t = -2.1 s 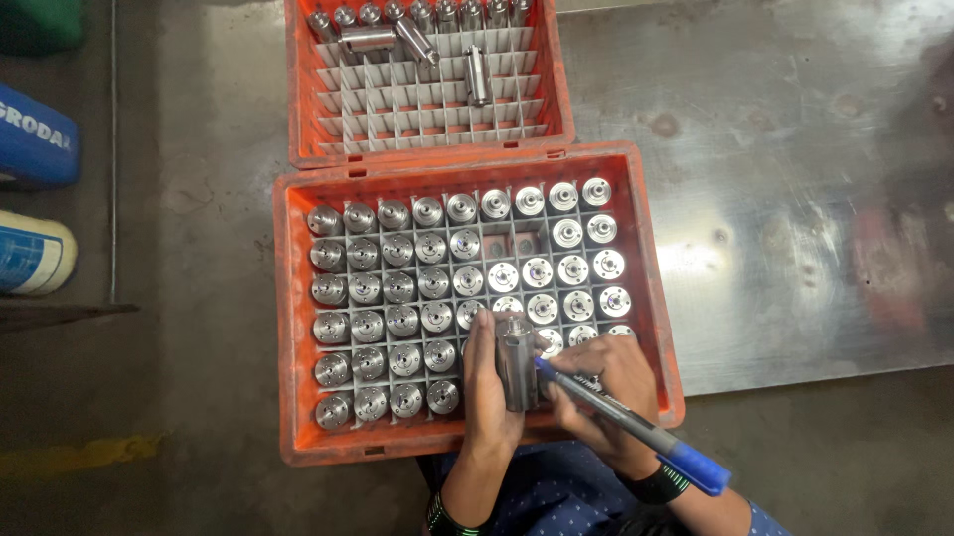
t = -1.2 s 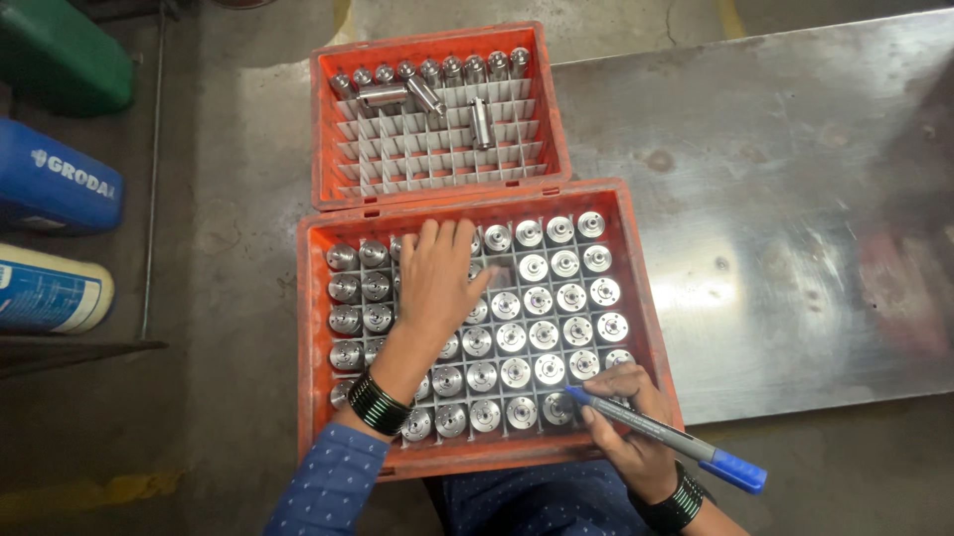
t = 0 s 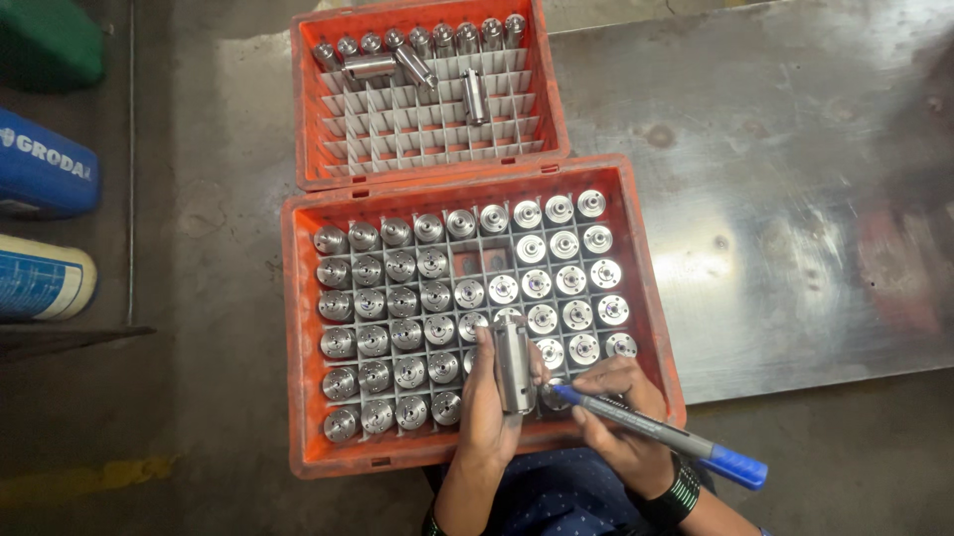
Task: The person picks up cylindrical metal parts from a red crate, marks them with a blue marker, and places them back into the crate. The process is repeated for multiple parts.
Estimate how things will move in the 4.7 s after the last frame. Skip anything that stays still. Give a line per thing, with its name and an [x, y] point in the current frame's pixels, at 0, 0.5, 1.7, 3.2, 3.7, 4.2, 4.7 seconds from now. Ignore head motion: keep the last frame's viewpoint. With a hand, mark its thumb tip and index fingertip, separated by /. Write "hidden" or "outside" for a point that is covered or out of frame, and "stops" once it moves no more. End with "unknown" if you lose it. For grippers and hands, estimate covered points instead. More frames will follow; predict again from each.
blue marker: [660, 433] [673, 429] [627, 457] [677, 418] [675, 415] [686, 428] [611, 461]
cylindrical metal part: [514, 365] [524, 361] [518, 371] [500, 252] stops
cylindrical metal part: [432, 262] [432, 262] [432, 262] [435, 258] [427, 247] [521, 361] [518, 373]
left hand: [476, 331]/[528, 345] [511, 335]/[524, 317] [498, 337]/[514, 330] [453, 267]/[427, 222] [393, 246]/[384, 215] [488, 325]/[518, 332] [512, 344]/[512, 335]
right hand: [576, 407]/[587, 388] [589, 401]/[598, 384] [553, 413]/[559, 398] [595, 383]/[606, 364] [595, 386]/[606, 368] [600, 391]/[616, 371] [543, 406]/[558, 390]

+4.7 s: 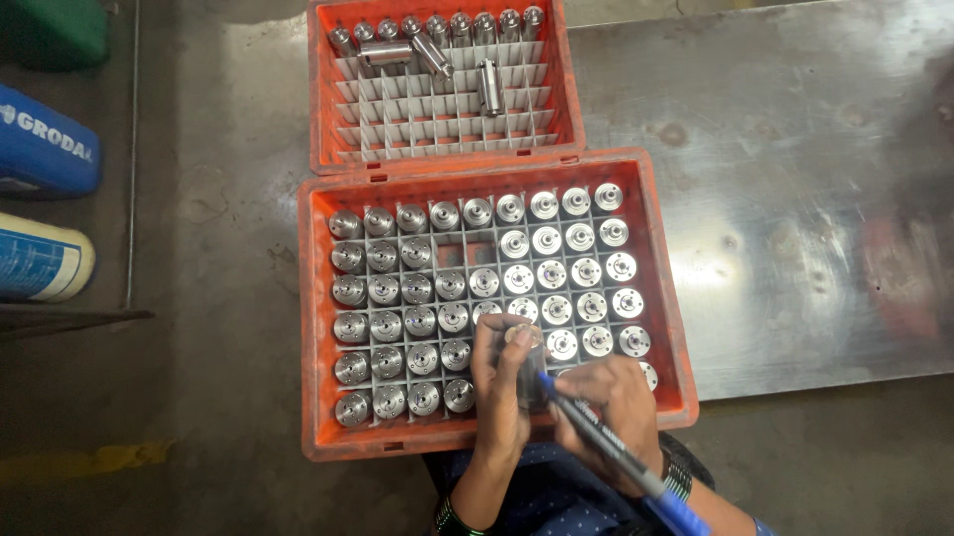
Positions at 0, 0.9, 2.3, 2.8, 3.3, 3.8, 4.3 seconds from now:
blue marker: [619, 454] [635, 463] [658, 415] [663, 420] [670, 430] [610, 448] [615, 466]
cylindrical metal part: [528, 365] [519, 365] [478, 227] stops
cylindrical metal part: [416, 252] [416, 252] [416, 249] [373, 240] [507, 367] stops
left hand: [522, 335]/[521, 327] [505, 322]/[507, 317] [429, 260]/[413, 220] [369, 279]/[310, 247] [479, 333]/[496, 332] [497, 334]/[505, 323] [480, 330]/[493, 326]
right hand: [552, 398]/[568, 383] [561, 418]/[574, 402] [583, 378]/[598, 363] [590, 384]/[604, 367] [589, 391]/[608, 378] [543, 398]/[550, 384] [541, 414]/[553, 404]

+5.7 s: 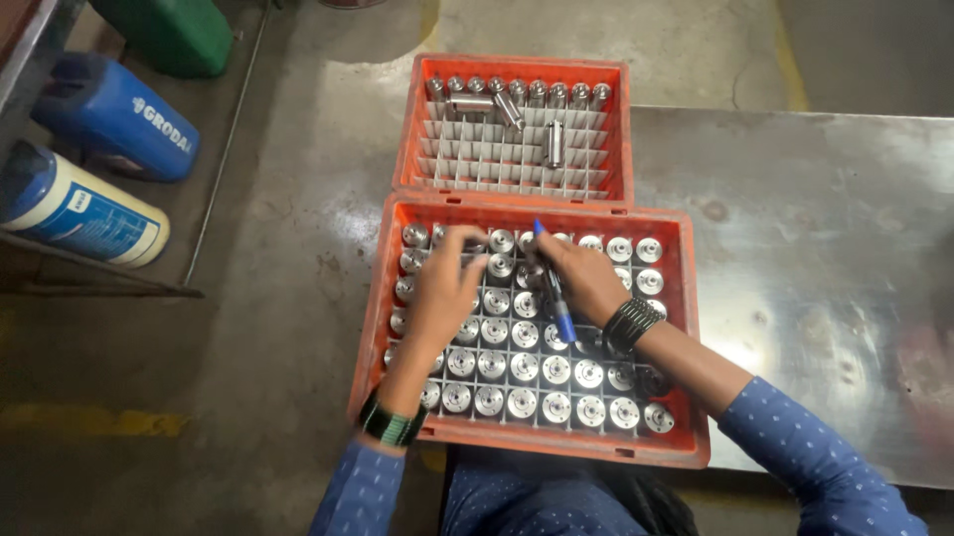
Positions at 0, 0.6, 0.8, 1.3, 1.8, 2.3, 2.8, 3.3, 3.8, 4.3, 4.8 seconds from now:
blue marker: [555, 283] [471, 279] [496, 261] [605, 445] [612, 458] [617, 464] [618, 462] [635, 435] [640, 430] [638, 429] [628, 447]
cylindrical metal part: hidden [451, 262] [458, 266] [495, 340] [498, 374] [511, 371] [507, 362] [491, 269] [471, 273] stops
cylindrical metal part: [411, 261] [411, 261] [411, 261] [411, 261] [411, 261] [411, 261] [411, 261] [411, 261] [413, 267] [413, 225] [499, 350]
left hand: [491, 256]/[483, 234] [447, 332]/[446, 323] [434, 314]/[438, 300] [474, 305]/[517, 318] [490, 333]/[506, 334] [488, 332]/[518, 336] [498, 323]/[516, 323] [502, 287]/[491, 252] [429, 286]/[428, 252] [403, 264]/[376, 221] [490, 325]/[508, 331]
right hand: [518, 271]/[517, 229] [432, 277]/[442, 227] [446, 258]/[467, 210] [562, 394]/[594, 361] [541, 405]/[553, 388] [552, 416]/[561, 394] [552, 424]/[564, 402] [573, 409]/[583, 389] [578, 408]/[586, 389] [577, 408]/[585, 390] [556, 415]/[569, 396]

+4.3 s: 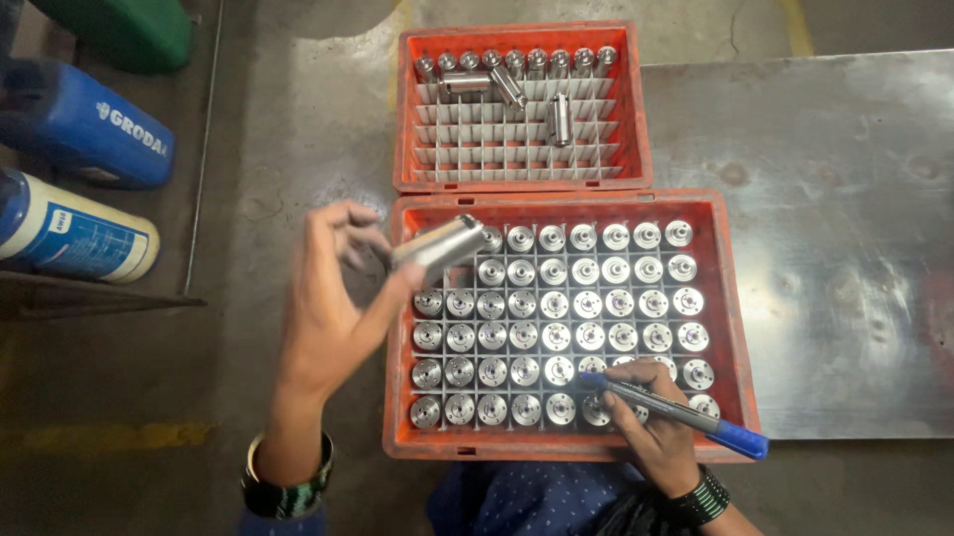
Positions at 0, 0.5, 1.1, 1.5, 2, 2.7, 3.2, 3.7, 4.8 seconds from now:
blue marker: [674, 412] [669, 436] [665, 435] [658, 435] [702, 434] [700, 433] [701, 431] [709, 430] [696, 419]
cylindrical metal part: [438, 249] [533, 360] [550, 370] [549, 369] [533, 372] [541, 352] [473, 260] [464, 270] [460, 272]
cylindrical metal part: [428, 302] [428, 302] [428, 302] [428, 302] [428, 302] [428, 302] hidden hidden [510, 333]
left hand: [421, 277]/[386, 232] [514, 322]/[532, 325] [523, 324]/[552, 331] [520, 321]/[544, 326] [517, 320]/[536, 332] [523, 324]/[539, 319] [500, 274]/[475, 241] [477, 275]/[471, 251] [482, 300]/[522, 296]
right hand: [608, 395]/[615, 377] [591, 409]/[603, 388] [594, 397]/[606, 378] [592, 397]/[600, 378] [628, 402]/[638, 385] [629, 406]/[640, 389] [632, 405]/[642, 387] [637, 402]/[647, 386] [627, 398]/[634, 380]

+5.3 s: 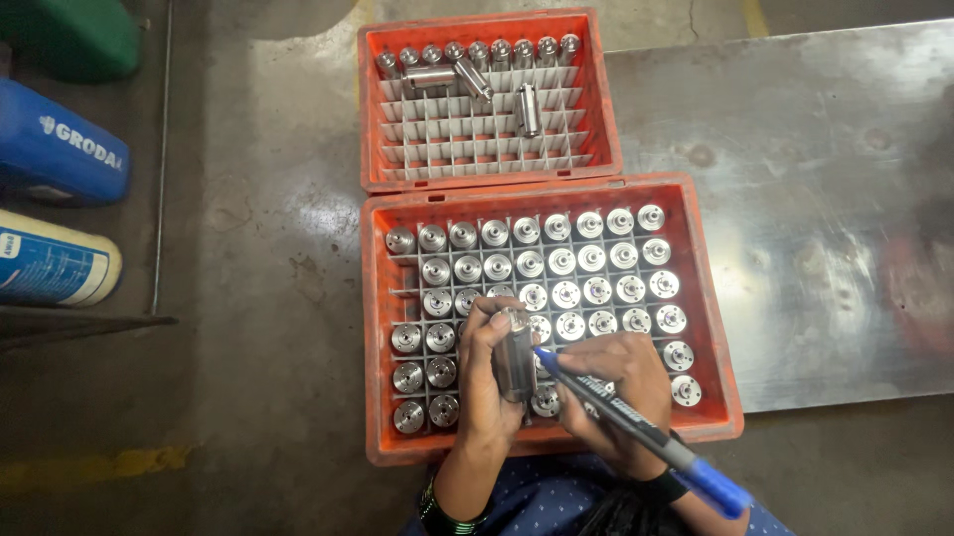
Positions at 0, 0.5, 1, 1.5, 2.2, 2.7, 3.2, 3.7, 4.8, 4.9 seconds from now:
blue marker: [641, 430] [635, 454] [646, 433] [646, 421] [651, 412] [656, 417] [627, 439] [633, 440] [489, 302] [487, 301]
cylindrical metal part: [514, 356] [515, 358] [492, 341] [412, 273] [407, 271] stops
cylindrical metal part: [437, 302] [437, 302] [437, 302] [437, 302] [431, 286] [480, 336] [504, 362] [508, 358] [414, 298] [413, 299]
left hand: [500, 323]/[512, 307] [493, 314]/[514, 306] [480, 301]/[484, 292] [426, 274]/[423, 247] [443, 283]/[418, 261] [449, 300]/[500, 312] [486, 325]/[505, 315] [478, 314]/[507, 310] [423, 310]/[432, 289] [435, 305]/[432, 283]
right hand: [565, 382]/[578, 364] [559, 399]/[564, 387] [567, 405]/[576, 385] [584, 406]/[588, 383] [587, 399]/[591, 377] [586, 400]/[589, 381] [554, 401]/[553, 377] [556, 396]/[560, 381] [460, 309]/[459, 265] [464, 305]/[450, 259]

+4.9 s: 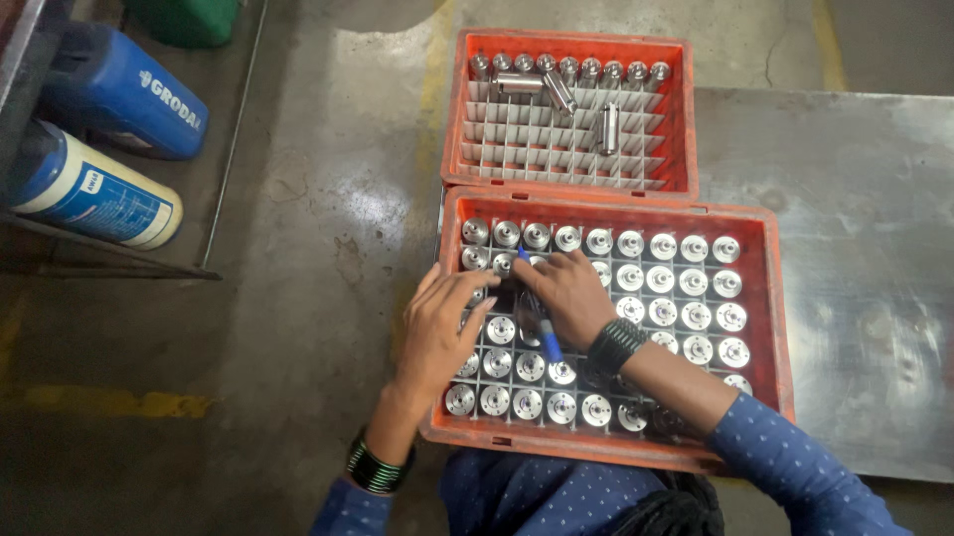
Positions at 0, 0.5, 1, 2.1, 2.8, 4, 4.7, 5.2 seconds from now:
blue marker: [538, 307] [660, 394] [686, 428] [714, 441] [717, 404] [661, 362] [701, 447] [676, 480]
cylindrical metal part: [526, 302] [547, 324] [560, 359] [548, 349] [530, 301] hidden [489, 307] [489, 307]
cylindrical metal part: [562, 303] [562, 303] [562, 303] [562, 303] [562, 303] [560, 296] [562, 375] [558, 369]
left hand: [490, 301]/[491, 279] [519, 292]/[557, 289] [543, 318]/[571, 319] [524, 303]/[569, 304] [552, 312]/[533, 282] [493, 294]/[523, 291] [554, 330]/[571, 330] [535, 320]/[566, 320]
right hand: [514, 307]/[509, 260] [596, 367]/[607, 334] [604, 382]/[614, 362] [625, 393]/[637, 372] [639, 366]/[648, 345] [578, 336]/[629, 302] [605, 394]/[623, 375] [592, 421]/[606, 401]

